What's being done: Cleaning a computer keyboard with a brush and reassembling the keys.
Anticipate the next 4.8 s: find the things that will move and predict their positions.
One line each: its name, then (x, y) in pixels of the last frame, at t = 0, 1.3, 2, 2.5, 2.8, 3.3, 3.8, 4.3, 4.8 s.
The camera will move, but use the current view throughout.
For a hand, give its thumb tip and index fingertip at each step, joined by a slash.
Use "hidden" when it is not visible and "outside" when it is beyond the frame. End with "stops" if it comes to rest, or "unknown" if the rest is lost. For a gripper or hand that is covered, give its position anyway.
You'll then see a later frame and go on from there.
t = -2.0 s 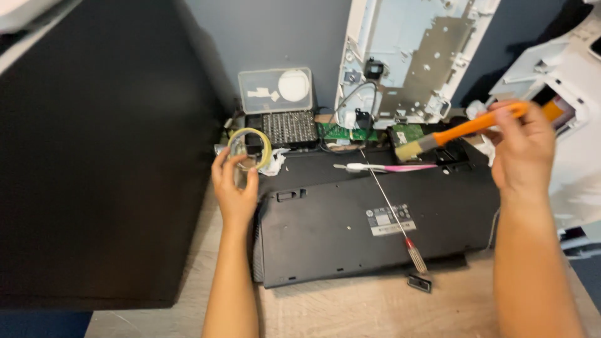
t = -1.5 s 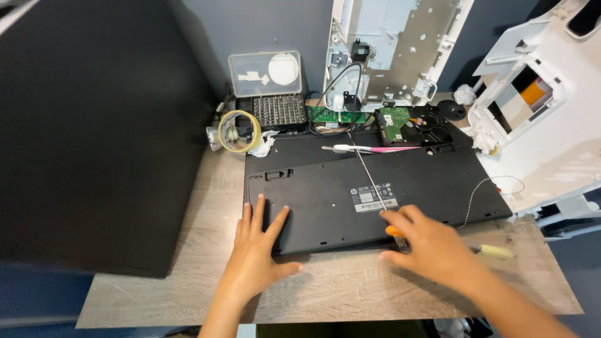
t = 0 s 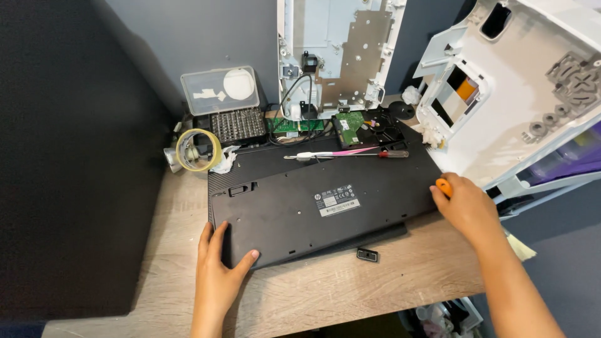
black and silver HP keyboard: (329, 207) (329, 248) (335, 254) (338, 255) (338, 256) (332, 249) (333, 244) (323, 249) (321, 193)
orange-handled paintbrush: (486, 221) (473, 211) (388, 188) (373, 165) (385, 149) (401, 162) (462, 189) (453, 169) (497, 171)
pink and white toothbrush: (338, 153) (338, 153) (330, 178) (338, 172) (352, 139) (348, 168) stops
left hand: (254, 254)/(225, 223) (238, 308)/(224, 283) (240, 315)/(225, 287) (244, 319)/(226, 291) (243, 321)/(225, 290) (229, 299)/(219, 275) (224, 288)/(218, 265) (193, 286)/(188, 263) (164, 246)/(158, 222)
right hand: (434, 188)/(443, 182) (418, 185)/(429, 173) (352, 199)/(334, 184) (342, 176)/(335, 178) (354, 151)/(339, 139) (352, 159)/(352, 143) (411, 167)/(420, 165) (417, 169)/(427, 167) (457, 154)/(482, 136)

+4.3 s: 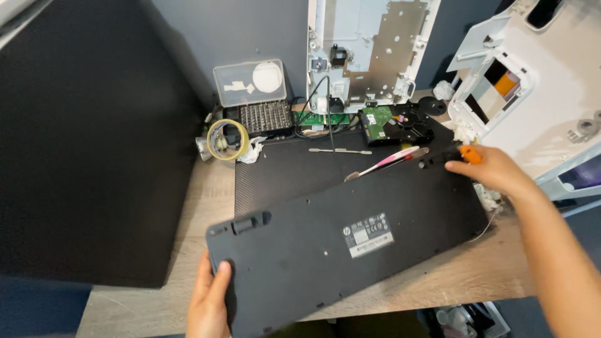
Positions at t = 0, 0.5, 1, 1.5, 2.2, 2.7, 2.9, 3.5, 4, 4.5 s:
black and silver HP keyboard: (347, 239) (350, 183) (345, 225) (345, 218) (341, 214) stops
orange-handled paintbrush: (488, 165) (538, 167) (528, 238) (519, 266) (519, 226) (428, 152) (411, 155) (366, 166) (363, 173) (460, 148)
left hand: (224, 264)/(219, 243) (201, 224)/(196, 202) (190, 264)/(196, 267) (229, 256)/(228, 214) (234, 224)/(236, 204) (255, 239)/(255, 220) (236, 248)/(243, 222) (239, 184)/(237, 174) (236, 188)/(235, 172) (232, 188)/(230, 176)
right hand: (448, 164)/(460, 162) (495, 149)/(523, 130) (487, 236)/(518, 209) (470, 255)/(476, 224) (493, 211)/(482, 194) (447, 130)/(433, 137) (430, 143)/(418, 150) (370, 151)/(363, 157) (363, 163)/(358, 170) (455, 133)/(453, 141)

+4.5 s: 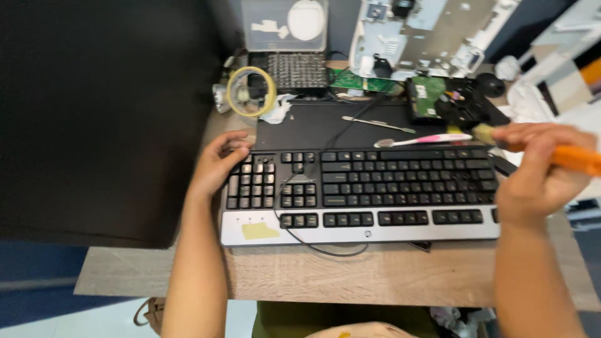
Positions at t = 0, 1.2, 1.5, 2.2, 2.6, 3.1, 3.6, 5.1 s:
black and silver HP keyboard: (364, 194) (360, 211) (347, 232) (321, 238) (302, 251) (265, 259) (279, 236) (306, 203)
orange-handled paintbrush: (549, 150) (492, 171) (429, 135) (417, 132) (437, 144) (472, 169) (485, 191) (514, 199)
long red-handled screwdriver: (458, 174) (458, 174) (458, 174) (458, 174) (458, 174) (458, 221) (455, 220) (479, 225)
pink and white toothbrush: (424, 140) (424, 140) (424, 140) (424, 140) (424, 140) (452, 184) (472, 183) (497, 195)
thin metal spudger: (378, 124) (378, 124) (378, 124) (393, 133) (412, 144) (431, 174) (448, 193) (472, 194)
left hand: (247, 151)/(246, 137) (378, 268)/(371, 264) (358, 288)/(345, 273) (320, 292)/(312, 268) (272, 293)/(277, 272) (203, 307)/(219, 280) (215, 258)/(235, 245) (278, 164)/(284, 149)
right hand: (550, 131)/(541, 140) (472, 167)/(448, 145) (408, 134)/(404, 130) (401, 134)/(402, 134) (425, 147)/(421, 143) (449, 174)/(438, 165) (474, 194)/(451, 180) (502, 201)/(476, 191)

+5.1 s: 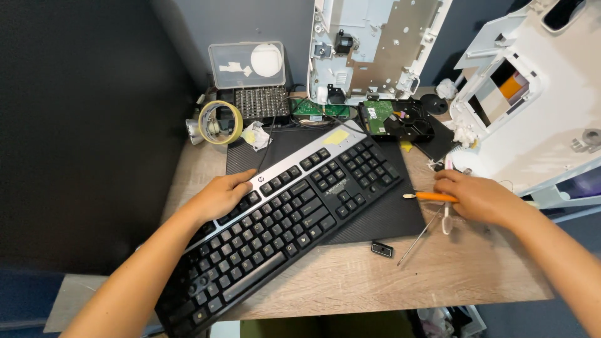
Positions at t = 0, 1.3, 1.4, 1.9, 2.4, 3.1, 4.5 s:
black and silver HP keyboard: (277, 218) (306, 205) (302, 204) (303, 201) (296, 194) (305, 211) (313, 192)
orange-handled paintbrush: (465, 199) (456, 201) (454, 197) (459, 187) (457, 204) (453, 188) (352, 184)
long red-handled screwdriver: (430, 223) (450, 203) stops
thin metal spudger: (427, 197) (431, 261) stops
left hand: (249, 184)/(255, 170) (325, 241)/(319, 174) (335, 258)/(341, 188) (341, 240)/(354, 209) (338, 219)/(341, 192) (346, 205)/(340, 169) (209, 166)/(205, 144)
right hand: (455, 202)/(433, 194) (432, 201)/(427, 180) (430, 193)/(423, 181) (433, 184)/(428, 174) (420, 197)/(418, 174) (429, 176)/(420, 165) (344, 186)/(346, 185)

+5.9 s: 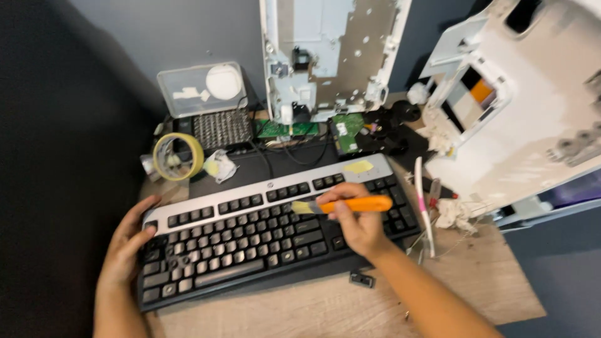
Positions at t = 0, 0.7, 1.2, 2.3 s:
orange-handled paintbrush: (343, 205) (333, 213) (352, 208) (374, 217)
left hand: (153, 230)/(154, 199) (157, 225)/(155, 196) (158, 222)/(156, 195) (165, 212)/(164, 190)
right hand: (338, 204)/(334, 193) (326, 206)/(321, 196) (343, 202)/(340, 188) (362, 215)/(351, 207)

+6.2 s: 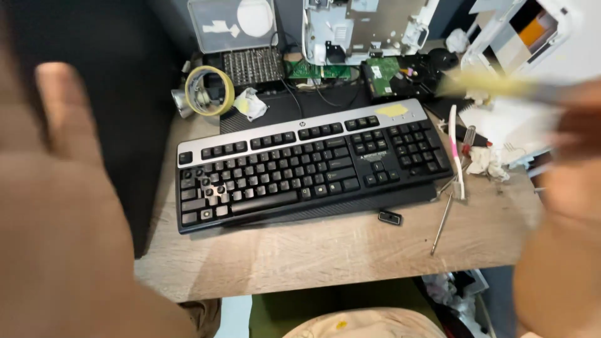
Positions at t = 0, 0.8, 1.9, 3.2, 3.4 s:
orange-handled paintbrush: (554, 94) (401, 124) (424, 117) (407, 119) (428, 115)
left hand: (59, 59)/(88, 10) (207, 136)/(204, 115) (187, 128)/(195, 114) stops
right hand: (535, 92)/(537, 111) (390, 119)/(390, 96) (415, 105)/(418, 93) (395, 116)/(398, 100) (409, 104)/(411, 94)

